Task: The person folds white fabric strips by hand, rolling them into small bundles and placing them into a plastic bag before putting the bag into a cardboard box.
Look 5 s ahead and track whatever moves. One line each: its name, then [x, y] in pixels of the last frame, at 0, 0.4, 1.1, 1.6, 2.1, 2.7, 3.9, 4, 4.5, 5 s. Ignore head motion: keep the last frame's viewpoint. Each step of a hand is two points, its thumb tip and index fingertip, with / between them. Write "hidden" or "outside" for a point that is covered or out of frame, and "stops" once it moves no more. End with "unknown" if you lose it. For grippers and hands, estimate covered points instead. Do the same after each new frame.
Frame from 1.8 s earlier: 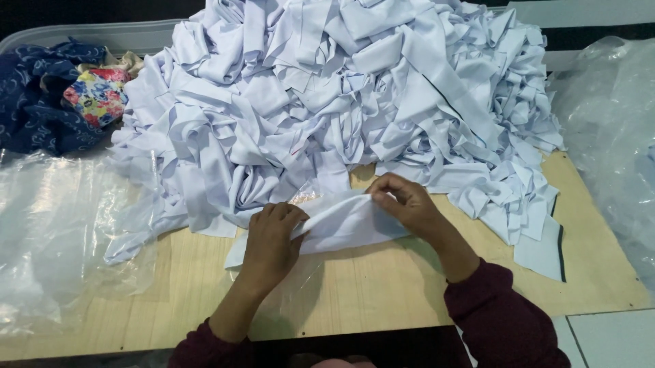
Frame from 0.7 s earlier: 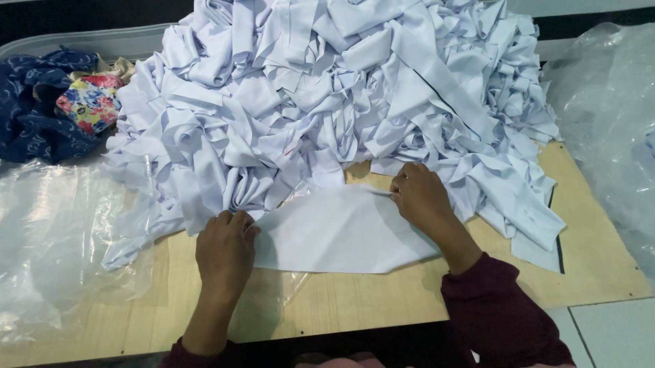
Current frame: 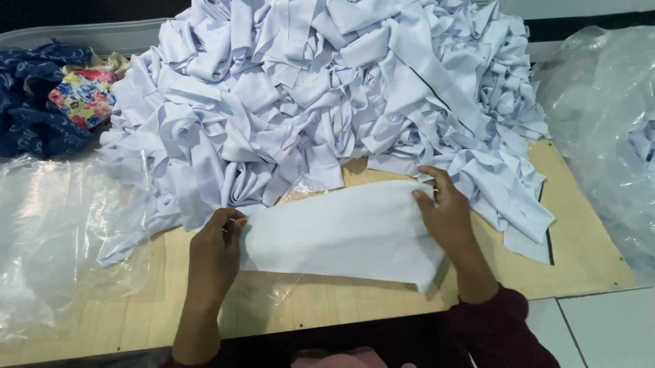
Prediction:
white fabric piece: [333, 233] [340, 274] [340, 274] [340, 274] [340, 274] [340, 274] [340, 274] [343, 247] [347, 254] [339, 248]
white fabric piece with curved edge: [498, 192] [480, 187] [415, 198] [345, 231] [347, 229] [340, 233] [336, 242] [341, 238] [354, 240] [337, 243]
left hand: [239, 223]/[243, 221] [241, 233]/[227, 216] [351, 229]/[347, 213] [285, 233]/[283, 233] [275, 229]/[273, 219] [255, 222]/[269, 218] [265, 232]/[258, 213] [269, 232]/[265, 209] [269, 247]/[266, 236] [259, 227]/[254, 224]
right hand: [418, 192]/[419, 170] [485, 193]/[494, 181] [437, 184]/[440, 166] [418, 224]/[414, 221] [426, 232]/[424, 230] [441, 279]/[430, 281] [412, 199]/[413, 197] [425, 198]/[429, 196] [422, 217]/[441, 210] [430, 200]/[432, 177]

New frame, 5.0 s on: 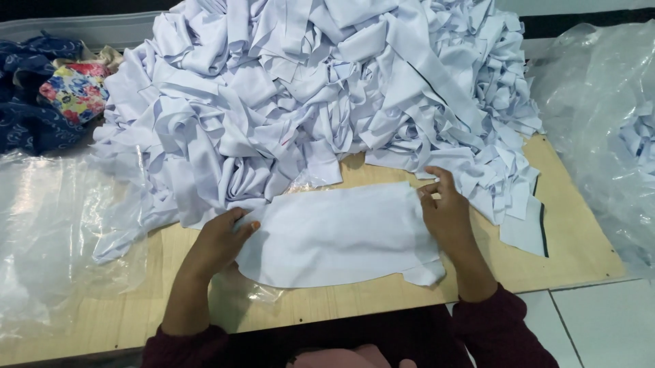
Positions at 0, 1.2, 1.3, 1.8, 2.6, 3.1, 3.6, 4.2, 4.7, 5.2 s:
white fabric piece: [338, 240] [334, 231] [336, 230] [387, 235] [373, 227] [367, 209] [364, 201] [356, 195] [355, 211] [358, 219]
white fabric piece with curved edge: [336, 235] [329, 232] [329, 232] [377, 233] [369, 230] [361, 213] [358, 214] [358, 214] [357, 229] [360, 233]
left hand: [257, 221]/[251, 219] [241, 238]/[235, 228] [241, 231]/[241, 224] [371, 194]/[368, 178] [322, 265]/[327, 256] [323, 234]/[317, 231] [307, 212]/[296, 196] [310, 208]/[308, 184] [306, 236]/[317, 235] [308, 235]/[316, 237]
right hand: [427, 193]/[429, 170] [415, 268]/[414, 253] [416, 267]/[416, 257] [429, 255]/[427, 248] [428, 285]/[424, 280] [398, 201]/[396, 194] [385, 184]/[384, 174] [390, 192]/[388, 181] [400, 228]/[402, 222] [398, 220]/[404, 213]

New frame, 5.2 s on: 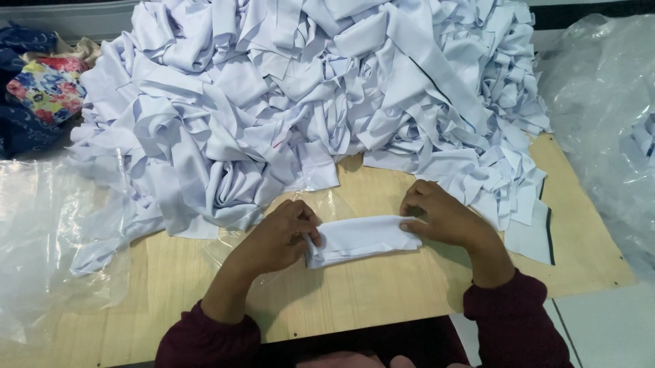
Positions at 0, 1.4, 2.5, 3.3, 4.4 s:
white fabric piece: [360, 240] [369, 218] [370, 227] stops
white fabric piece with curved edge: [360, 240] [369, 218] [370, 227] stops
left hand: [306, 243]/[314, 246] [344, 253]/[347, 240] [350, 243]/[352, 230] [349, 244]/[349, 238] [346, 235]/[347, 230]
right hand: [400, 226]/[406, 219] [372, 257]/[367, 248] [380, 248]/[371, 227] [390, 220]/[387, 219] [395, 229]/[382, 224]

